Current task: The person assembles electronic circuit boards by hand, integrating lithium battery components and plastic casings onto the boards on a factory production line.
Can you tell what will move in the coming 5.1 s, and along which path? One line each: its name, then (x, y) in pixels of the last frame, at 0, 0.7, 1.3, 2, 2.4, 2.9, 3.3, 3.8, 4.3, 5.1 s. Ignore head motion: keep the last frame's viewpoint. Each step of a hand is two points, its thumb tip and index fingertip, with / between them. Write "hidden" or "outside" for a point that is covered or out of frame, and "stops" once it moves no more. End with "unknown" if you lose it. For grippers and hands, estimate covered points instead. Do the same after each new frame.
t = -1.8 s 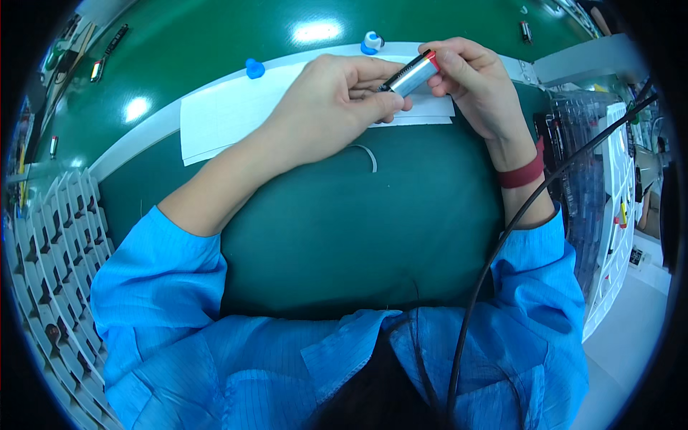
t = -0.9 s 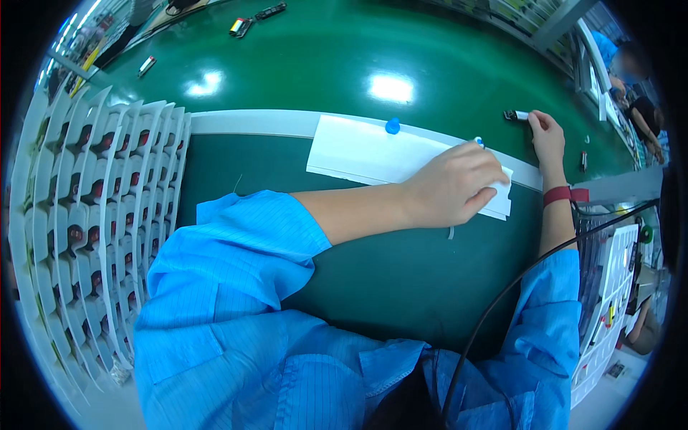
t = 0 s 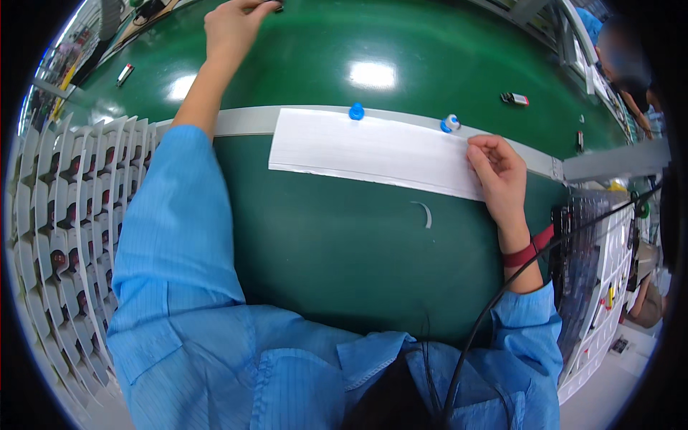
circuit board with battery: (277, 9) (466, 162) (467, 134) (469, 144) (451, 200) (466, 197) (465, 157) (463, 157) (465, 156) (469, 184)
white adhesive tape strip: hidden hidden hidden (495, 187) (474, 194) (533, 166) (475, 151) (470, 150) (470, 151) (479, 169)
left hand: (275, 13)/(262, 7) (454, 154)/(460, 142) (451, 128)/(455, 123) (454, 136)/(456, 132) (442, 170)/(455, 178) (458, 176)/(465, 180) (456, 140)/(461, 146) (456, 136)/(461, 145) (457, 144)/(460, 147) (469, 178)/(475, 176)
right hand: (471, 150)/(469, 143) (482, 155)/(488, 140) (476, 182)/(469, 171) (512, 179)/(515, 168) (473, 187)/(471, 175) (559, 169)/(555, 158) (498, 148)/(498, 143) (493, 149)/(496, 144) (489, 148)/(495, 145) (488, 166)/(495, 146)

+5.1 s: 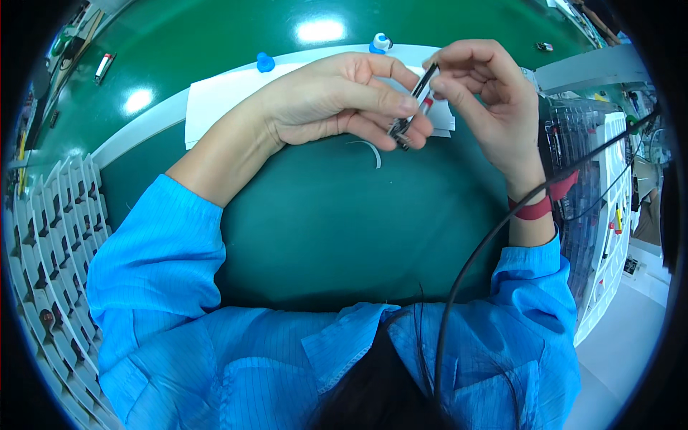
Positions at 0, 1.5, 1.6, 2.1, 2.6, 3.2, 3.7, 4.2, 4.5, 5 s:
circuit board with battery: (415, 105) (411, 87) (413, 88) (390, 57) (403, 51) (414, 63) (416, 63) (411, 67) (412, 66) (416, 63)
white adhesive tape strip: (423, 83) (419, 66) (421, 69) (423, 156) (534, 24) stops
left hand: (412, 97)/(424, 96) (416, 78)/(425, 80) (417, 82)/(424, 84) (399, 51)/(413, 62) (382, 43)/(415, 44) (402, 70)/(407, 52) (407, 79)/(407, 59) (407, 81)/(405, 62) (408, 81)/(406, 63) (415, 100)/(422, 72)
right hand: (436, 80)/(440, 54) (440, 66)/(452, 42) (439, 67)/(453, 42) (456, 94)/(466, 73) (455, 18)/(436, 14) (433, 54)/(435, 52) (432, 55)/(431, 41) (423, 57)/(425, 44) (425, 57)/(426, 45) (429, 57)/(432, 50)

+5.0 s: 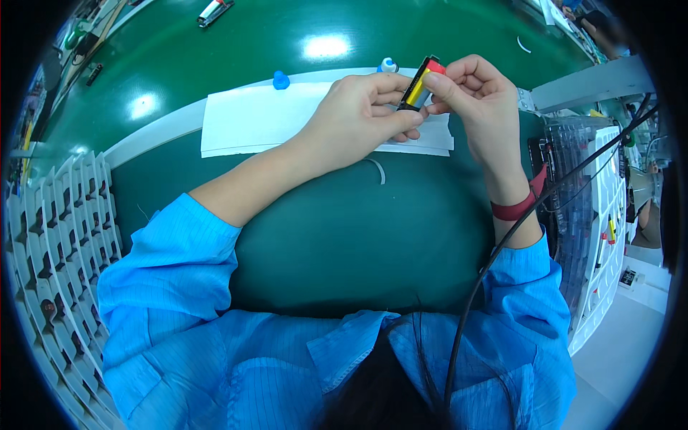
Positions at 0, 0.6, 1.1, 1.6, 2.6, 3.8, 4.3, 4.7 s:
circuit board with battery: (420, 86) (460, 38) (472, 41) (528, 72) stops
circuit board with battery: (214, 12) (214, 12) (299, 41) (416, 114) (407, 178) (414, 112) (415, 113) (418, 121)
white adhesive tape strip: hidden hidden hidden hidden (422, 133) (419, 101) (421, 102) (420, 108)
left hand: (418, 120)/(425, 93) (369, 32)/(363, 13) (243, 7)/(231, 12) (402, 98)/(410, 82) (391, 153)/(408, 158) (403, 87)/(407, 91) (408, 97)/(406, 95) (405, 94)/(410, 99)
right hand: (432, 80)/(435, 74) (477, 41)/(471, 38) (490, 35)/(494, 33) (450, 93)/(434, 84) (428, 136)/(427, 127) (445, 101)/(440, 94) (441, 103)/(441, 97) (446, 100)/(446, 87)

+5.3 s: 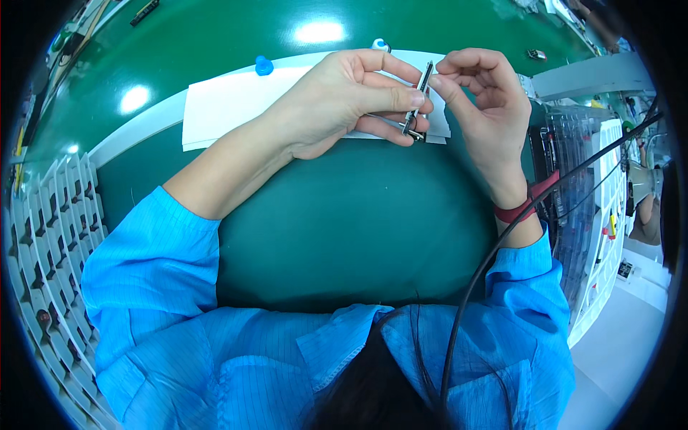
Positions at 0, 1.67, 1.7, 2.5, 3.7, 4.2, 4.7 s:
circuit board with battery: (418, 101) (418, 100) (415, 96) (407, 78) (412, 84) (413, 81) (404, 82)
white adhesive tape strip: (425, 80) (431, 74) (434, 73) (507, 54) stops
left hand: (422, 97)/(426, 87) (411, 89)/(423, 82) (408, 85)/(420, 79) (400, 82)/(410, 69) (404, 94)/(414, 72) (409, 98)/(419, 76) (400, 99)/(407, 75)
right hand: (438, 78)/(451, 58) (438, 69)/(437, 60) (439, 69)/(438, 62) (425, 67)/(424, 63) (410, 70)/(431, 51) (409, 68)/(432, 54) (431, 69)/(422, 58)

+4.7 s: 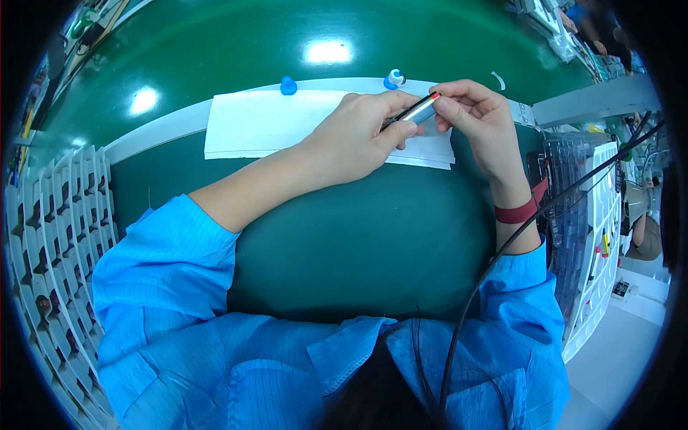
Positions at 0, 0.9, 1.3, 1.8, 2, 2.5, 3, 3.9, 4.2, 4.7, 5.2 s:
circuit board with battery: (414, 111) (525, 90) stops
circuit board with battery: hidden hidden (623, 257) (625, 257) (583, 223) (449, 111) (442, 97) (408, 129) (408, 99) (406, 112) (405, 113)
white adhesive tape strip: hidden hidden hidden hidden hidden hidden hidden hidden (469, 141) (416, 108) (412, 100)
left hand: (411, 128)/(417, 105) (373, 103)/(385, 93) (396, 150)/(420, 139) (443, 257)/(454, 251) (454, 174)/(459, 170) (414, 109)/(422, 109) (394, 85)/(398, 89) (386, 106)/(390, 100) (390, 91)/(394, 89) (395, 89)/(401, 96) (395, 90)/(401, 98)
right hand: (440, 101)/(432, 90) (457, 109)/(455, 106) (528, 220)/(529, 209) (625, 253)/(624, 245) (589, 203)/(579, 186) (468, 106)/(464, 101) (452, 104)/(448, 85) (440, 148)/(435, 138) (487, 114)/(486, 101) (446, 98)/(450, 90) (439, 99)/(446, 94)

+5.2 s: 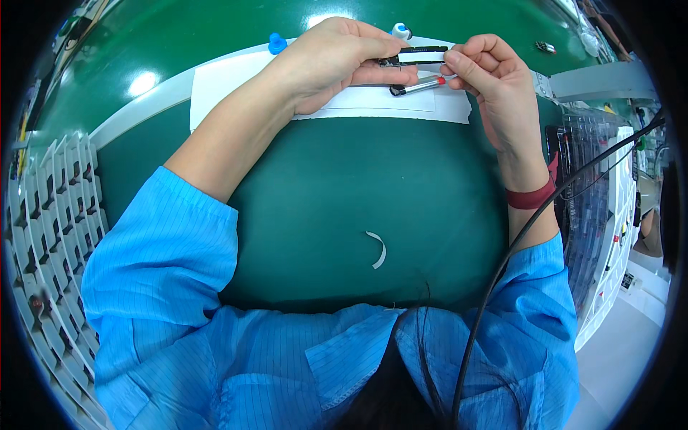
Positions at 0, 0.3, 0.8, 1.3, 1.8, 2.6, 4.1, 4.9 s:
circuit board with battery: (415, 64) (416, 64) (417, 65) (418, 68) (424, 103) (423, 93) (428, 53) (434, 60)
white adhesive tape strip: (421, 56) (420, 56) (421, 56) (419, 60) (426, 95) (438, 78) hidden hidden
left hand: (402, 44)/(409, 55) (400, 43)/(408, 54) (402, 49)/(407, 57) (404, 56)/(408, 56) (422, 86)/(433, 85) (431, 81)/(438, 75) (409, 51)/(431, 47) (410, 62)/(419, 49)
right hand: (453, 55)/(460, 51) (455, 54)/(460, 51) (448, 56)/(459, 51) (447, 59)/(461, 49) (452, 80)/(458, 54) (456, 69)/(468, 50) (447, 48)/(427, 41) (460, 60)/(445, 39)

